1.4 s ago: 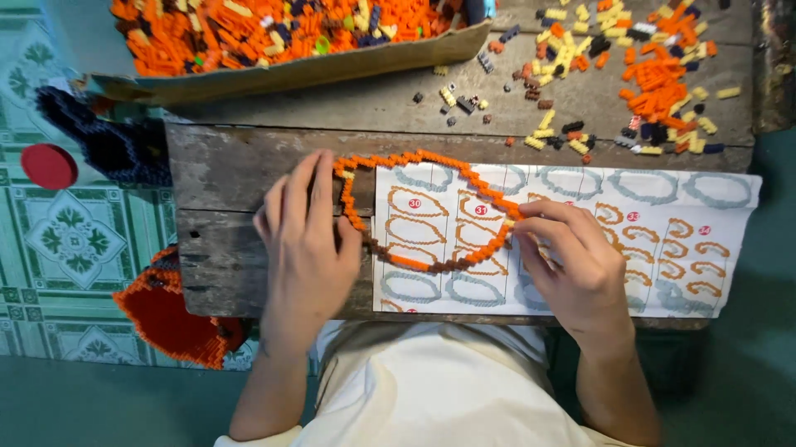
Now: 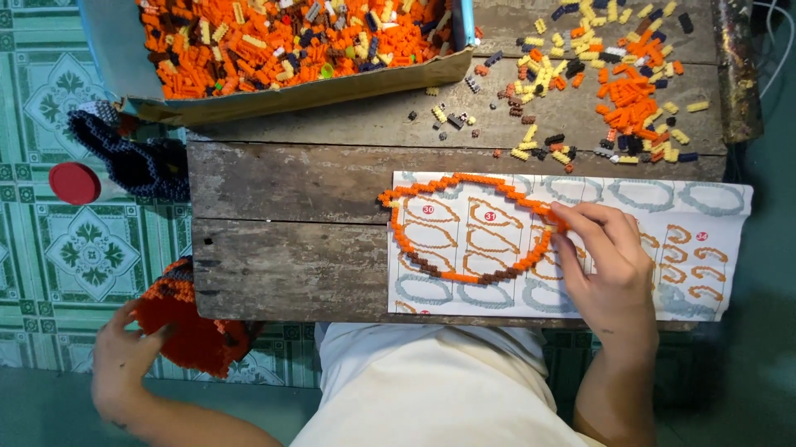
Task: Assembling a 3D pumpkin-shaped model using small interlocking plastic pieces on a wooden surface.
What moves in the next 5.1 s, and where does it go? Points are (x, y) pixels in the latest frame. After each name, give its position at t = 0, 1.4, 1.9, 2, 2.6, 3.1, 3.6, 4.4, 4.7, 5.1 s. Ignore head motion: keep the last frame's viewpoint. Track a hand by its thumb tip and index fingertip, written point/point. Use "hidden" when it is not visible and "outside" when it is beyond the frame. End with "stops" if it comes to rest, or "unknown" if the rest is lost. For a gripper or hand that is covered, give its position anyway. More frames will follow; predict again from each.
orange and brown brick ring: (473, 228) (554, 226) (543, 223) (540, 222) (538, 220) (535, 218) (536, 217) (550, 219) (581, 213) (731, 191)
hollow orange brick head model: (193, 323) (120, 361) (146, 332) (158, 318) (211, 256) (218, 253) (214, 255) (251, 229) (281, 242) (455, 229)
left hand: (170, 333)/(135, 306) (65, 371)/(61, 359) unknown
right hand: (557, 240)/(557, 205) (642, 249)/(655, 218) (631, 248)/(645, 213) (630, 248)/(645, 212) (578, 275)/(605, 225) (554, 281)/(581, 216) (547, 285)/(587, 217) (563, 283)/(611, 216) (609, 286)/(652, 217) (757, 313)/(786, 231)

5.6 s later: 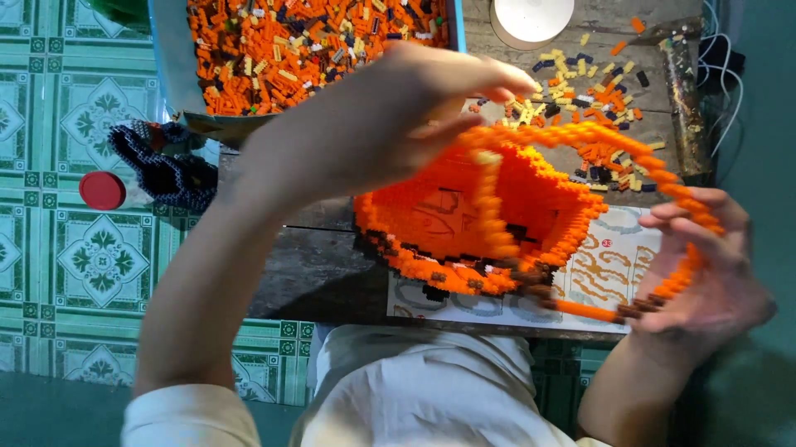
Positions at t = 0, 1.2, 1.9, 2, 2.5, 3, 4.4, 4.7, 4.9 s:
orange and brown brick ring: (592, 221) (469, 207) (476, 207) (476, 207) (474, 205) (476, 207) (474, 210) stops
left hand: (468, 121)/(524, 91) (390, 256)/(401, 212) (397, 265)/(408, 221) (400, 265)/(409, 221) (403, 263)/(413, 223) (400, 267)/(410, 230) (370, 238)/(354, 148) (373, 254)/(356, 146) (372, 246)/(360, 149)
right hand: (630, 318)/(678, 224) (510, 297)/(530, 261) (485, 287)/(485, 289) (485, 288)/(485, 290) (491, 285)/(487, 286) (518, 281)/(525, 283) (536, 289)/(590, 204) (550, 279)/(608, 194) (566, 270)/(617, 200)

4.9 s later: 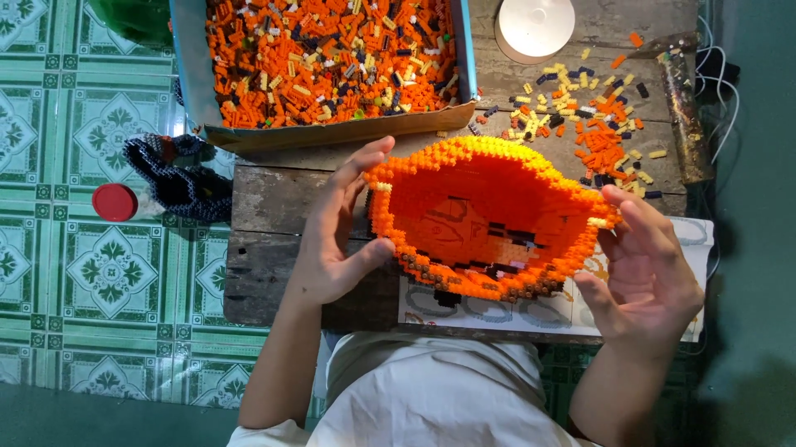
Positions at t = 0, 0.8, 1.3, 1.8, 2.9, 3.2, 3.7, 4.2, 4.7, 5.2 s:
orange and brown brick ring: (489, 217) (487, 218) (496, 222) (618, 260) (536, 248) (533, 250) (530, 261) (532, 256) (528, 253) (539, 248)
hollow orange brick head model: (485, 227) (485, 227) (485, 227) (482, 215) (273, 219) stops
left hand: (397, 248)/(386, 156) (395, 239)/(386, 165) (400, 278)/(381, 146) (412, 287)/(409, 150) (234, 265)/(196, 152) (207, 277)/(165, 167) (199, 332)/(142, 254) (274, 301)/(255, 273) (319, 285)/(303, 277) (348, 317)/(346, 319)
right hand: (580, 272)/(627, 204) (578, 267)/(595, 214) (584, 277)/(612, 228) (733, 330)/(762, 269) (590, 296)/(620, 261) (604, 306)/(621, 258) (615, 301)/(622, 270) (613, 295)/(616, 262) (609, 288)/(610, 256) (624, 293)/(622, 264)

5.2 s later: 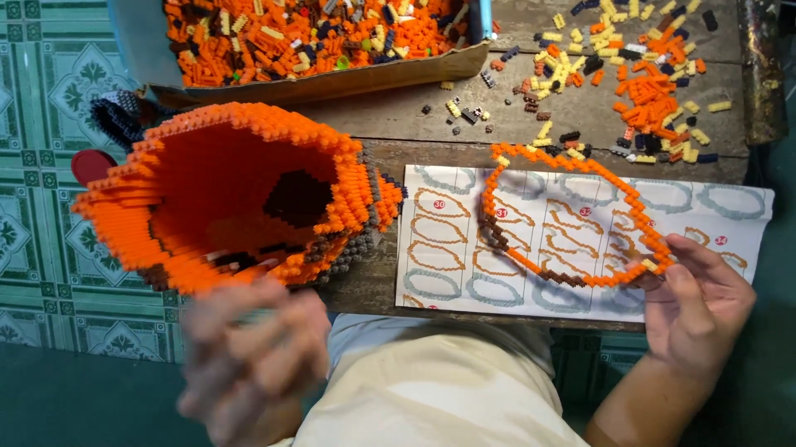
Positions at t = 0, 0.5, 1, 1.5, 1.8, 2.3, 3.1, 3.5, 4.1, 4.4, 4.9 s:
orange and brown brick ring: (572, 216) (638, 202) (587, 209) (515, 212) (516, 218) (503, 251) (467, 316) (473, 313) (477, 309) (482, 309) (489, 327)
left hand: (329, 318)/(325, 324) (411, 327)/(419, 310) (453, 297)/(457, 234) (464, 262)/(459, 228) (464, 271)/(438, 222) (461, 304)/(462, 283) (433, 346)/(430, 331) (416, 345)/(418, 310) (417, 343)/(407, 322) (422, 341)/(418, 318) (419, 364)/(425, 328)
right hand: (674, 275)/(677, 239) (721, 292)/(743, 263) (682, 296)/(697, 263) (619, 274)/(622, 249) (614, 263)/(619, 238) (617, 285)/(619, 258) (587, 336)/(583, 311) (588, 327)/(585, 304) (587, 313)/(584, 290) (584, 306)/(586, 284) (584, 306)/(593, 291)

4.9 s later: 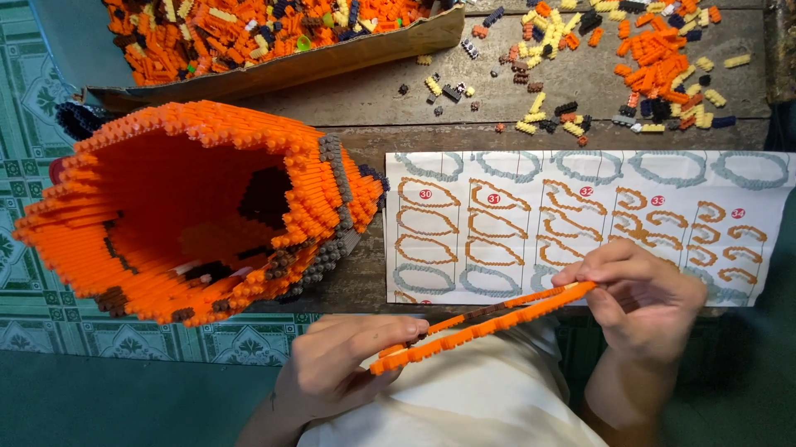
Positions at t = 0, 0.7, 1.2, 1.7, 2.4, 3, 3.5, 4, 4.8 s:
orange and brown brick ring: (483, 325) (464, 308) (469, 308) (503, 353) (551, 301) (637, 264) (640, 263) (594, 230) (651, 182)
hollow orange brick head model: (201, 212) (201, 212) (201, 212) (201, 212) (201, 212) (201, 212) (206, 211) (232, 215) (382, 230)
left hand: (408, 370)/(411, 334) (395, 342)/(384, 319) (403, 352)/(402, 322) (364, 398)/(354, 333) (313, 244)/(266, 118) (302, 270)/(283, 132) (286, 270)/(289, 149) (273, 311)/(276, 161) (465, 360)/(565, 235)
right hand: (587, 294)/(596, 279) (599, 308)/(597, 279) (596, 302)/(590, 274) (627, 322)/(612, 290) (655, 290)/(651, 258) (724, 285)/(737, 260) (727, 281)/(739, 256) (699, 267)/(709, 241) (748, 271)/(763, 242)

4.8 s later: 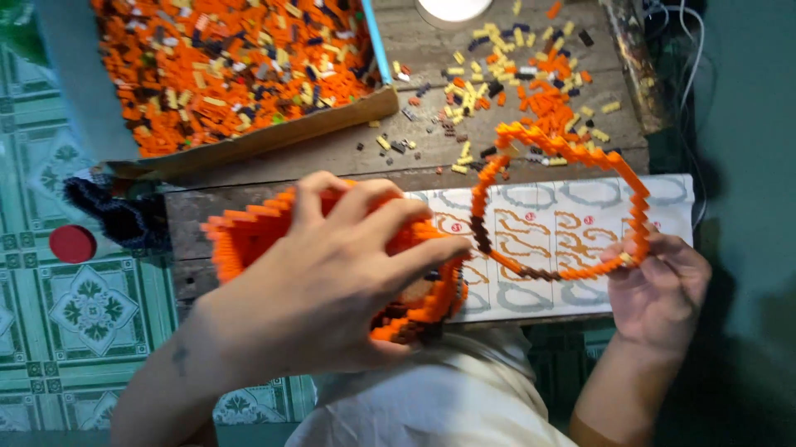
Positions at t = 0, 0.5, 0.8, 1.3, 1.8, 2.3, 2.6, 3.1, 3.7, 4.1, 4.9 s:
orange and brown brick ring: (560, 205) (571, 190) (495, 243) (355, 286) (346, 286) stops
hollow orange brick head model: (342, 263) (355, 280) stops
left hand: (415, 360)/(465, 240) (417, 331)/(428, 237) (351, 300)/(323, 165) (249, 289)/(239, 231) (242, 279)/(234, 227) (242, 260)/(239, 220) (240, 256)/(243, 219) (214, 245)/(239, 215) (216, 252)/(251, 217) (182, 251)/(253, 215) (200, 248)/(255, 212)
right hand: (645, 265)/(647, 240) (686, 254)/(685, 227) (652, 265)/(639, 228) (500, 293)/(504, 254) (491, 290)/(498, 258) (484, 286)/(497, 256) (486, 287)/(490, 253) (488, 268)/(488, 261) (488, 269)/(488, 264) (488, 270)/(490, 261) (481, 272)/(489, 261)

